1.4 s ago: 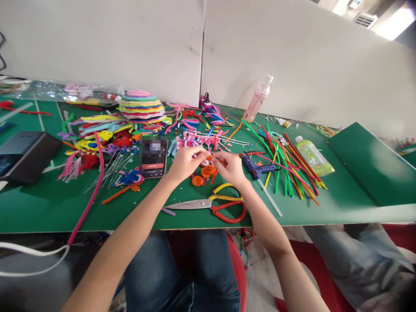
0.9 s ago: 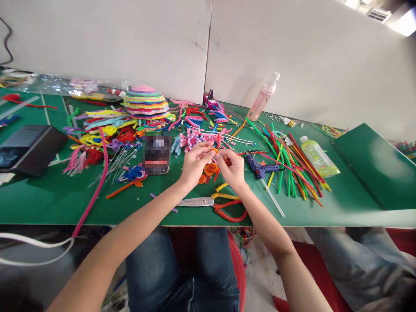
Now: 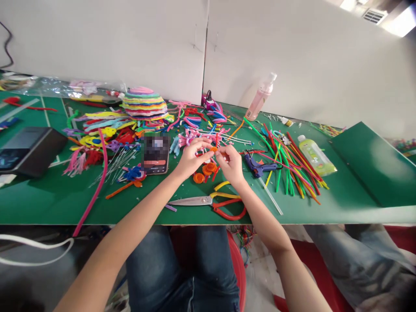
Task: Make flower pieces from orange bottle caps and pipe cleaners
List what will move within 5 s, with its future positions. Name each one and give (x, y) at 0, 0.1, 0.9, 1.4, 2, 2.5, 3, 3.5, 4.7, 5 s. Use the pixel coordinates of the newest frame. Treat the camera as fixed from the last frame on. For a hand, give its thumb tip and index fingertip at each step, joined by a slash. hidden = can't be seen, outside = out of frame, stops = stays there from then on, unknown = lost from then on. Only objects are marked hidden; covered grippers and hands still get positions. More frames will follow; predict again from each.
orange pipe cleaner coil: (214, 150) (214, 149) (209, 153) (213, 149) (209, 153) (214, 150) (209, 149) (210, 154) (209, 151) (209, 158)
left hand: (215, 153)/(213, 151) (214, 152)/(214, 149) (212, 154)/(209, 158) (215, 151)/(217, 149) (211, 152)/(209, 156) (210, 146)/(215, 149) (211, 148)/(211, 149) (210, 154)/(209, 157) (210, 151)/(206, 153) (208, 159)/(205, 162)
right hand: (216, 152)/(215, 155) (217, 151)/(216, 155) (213, 155)/(211, 156) (216, 150)/(215, 154) (214, 155)/(212, 156) (217, 152)/(217, 155) (211, 153)/(209, 156) (214, 155)/(212, 156) (212, 156)/(209, 157) (210, 161)/(209, 163)

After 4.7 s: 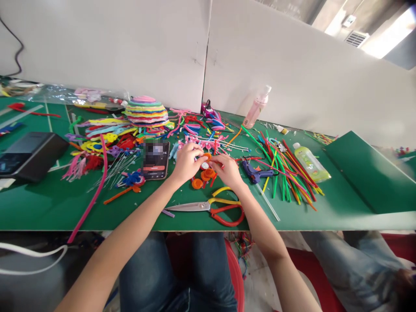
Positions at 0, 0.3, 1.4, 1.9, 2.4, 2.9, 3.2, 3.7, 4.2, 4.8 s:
orange pipe cleaner coil: (207, 157) (207, 163) (206, 153) (205, 163) (218, 152) (221, 150) (222, 150) (212, 155) stops
left hand: (208, 157)/(205, 159) (207, 165)/(203, 168) (209, 155)/(206, 156) (205, 164)/(200, 167) (242, 220)/(248, 231) unknown
right hand: (210, 162)/(207, 163) (208, 167)/(207, 169) (208, 161)/(206, 163) (206, 165)/(207, 168) (219, 156)/(220, 160) (221, 155)/(217, 162) (224, 152)/(223, 158) (213, 158)/(213, 160) (213, 156)/(213, 155) (212, 159)/(212, 160)

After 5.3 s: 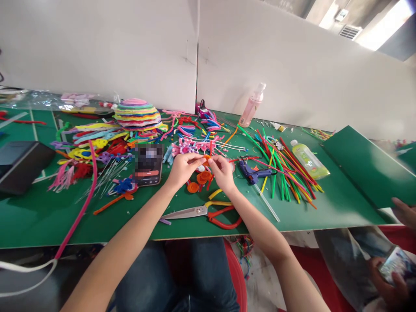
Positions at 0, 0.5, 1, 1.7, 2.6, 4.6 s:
orange pipe cleaner coil: (207, 159) (206, 159) (200, 154) (203, 161) (202, 167) (191, 147)
left hand: (207, 159)/(206, 159) (209, 160)/(207, 159) (204, 154)/(201, 155) (205, 163)/(204, 164) (205, 170)/(200, 173) (194, 148)/(193, 149)
right hand: (208, 159)/(208, 163) (207, 159)/(207, 162) (204, 162)/(204, 164) (205, 163)/(205, 166) (206, 170)/(204, 171) (204, 198)/(204, 206)

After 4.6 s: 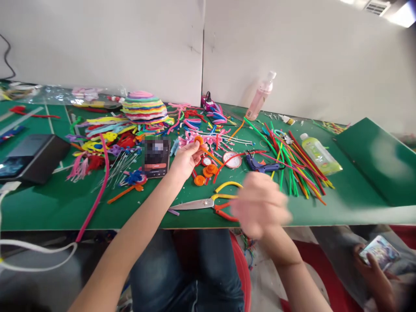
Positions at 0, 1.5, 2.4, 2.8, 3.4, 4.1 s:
orange pipe cleaner coil: (199, 141) (211, 160) (213, 154) (212, 163) (216, 153) (213, 152)
left hand: (202, 142)/(201, 143) (212, 162)/(210, 166) (218, 153)/(217, 155) (213, 166)/(207, 172) (221, 155)/(221, 159) (219, 152)/(219, 155)
right hand: (212, 191)/(212, 199) (214, 160)/(218, 166) (219, 153)/(219, 160) (213, 164)/(218, 170) (219, 154)/(219, 161) (226, 151)/(226, 156)

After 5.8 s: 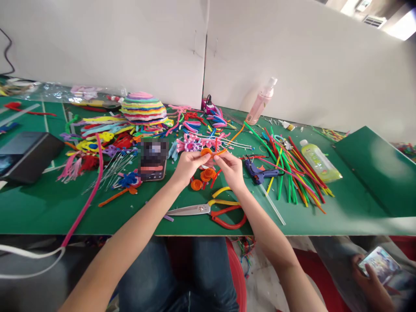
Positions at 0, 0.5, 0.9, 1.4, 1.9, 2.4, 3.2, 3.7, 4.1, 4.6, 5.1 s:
orange pipe cleaner coil: (206, 153) (209, 162) (209, 160) (210, 160) (211, 159) (208, 161) (212, 161) (212, 160) (209, 158) (208, 157) (212, 164)
left hand: (214, 155)/(214, 159) (213, 169)/(203, 175) (215, 166)/(211, 163) (216, 163)/(210, 162) (213, 161)/(211, 163) (208, 158)/(208, 161) (213, 163)/(211, 167) (213, 161)/(216, 157) (213, 160)/(212, 159) (216, 161)/(209, 157) (210, 158)/(211, 160)
right hand: (214, 157)/(212, 159) (212, 163)/(214, 169) (212, 162)/(215, 168) (214, 160)/(213, 164) (211, 161)/(213, 162) (212, 161)/(216, 158) (213, 160)/(215, 155) (215, 159)/(219, 154) (214, 163)/(218, 153) (215, 162)/(220, 155) (214, 163)/(222, 156)

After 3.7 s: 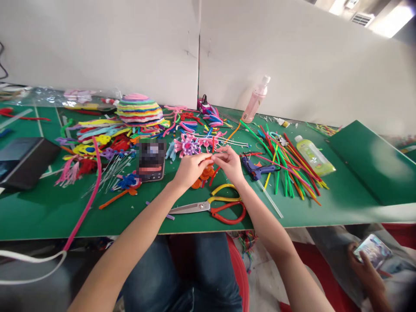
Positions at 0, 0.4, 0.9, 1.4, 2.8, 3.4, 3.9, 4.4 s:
right hand: (212, 157)/(216, 153) (212, 162)/(215, 152) (212, 161)/(217, 153) (212, 162)/(219, 155) (211, 158)/(212, 160) (215, 155)/(216, 159) stops

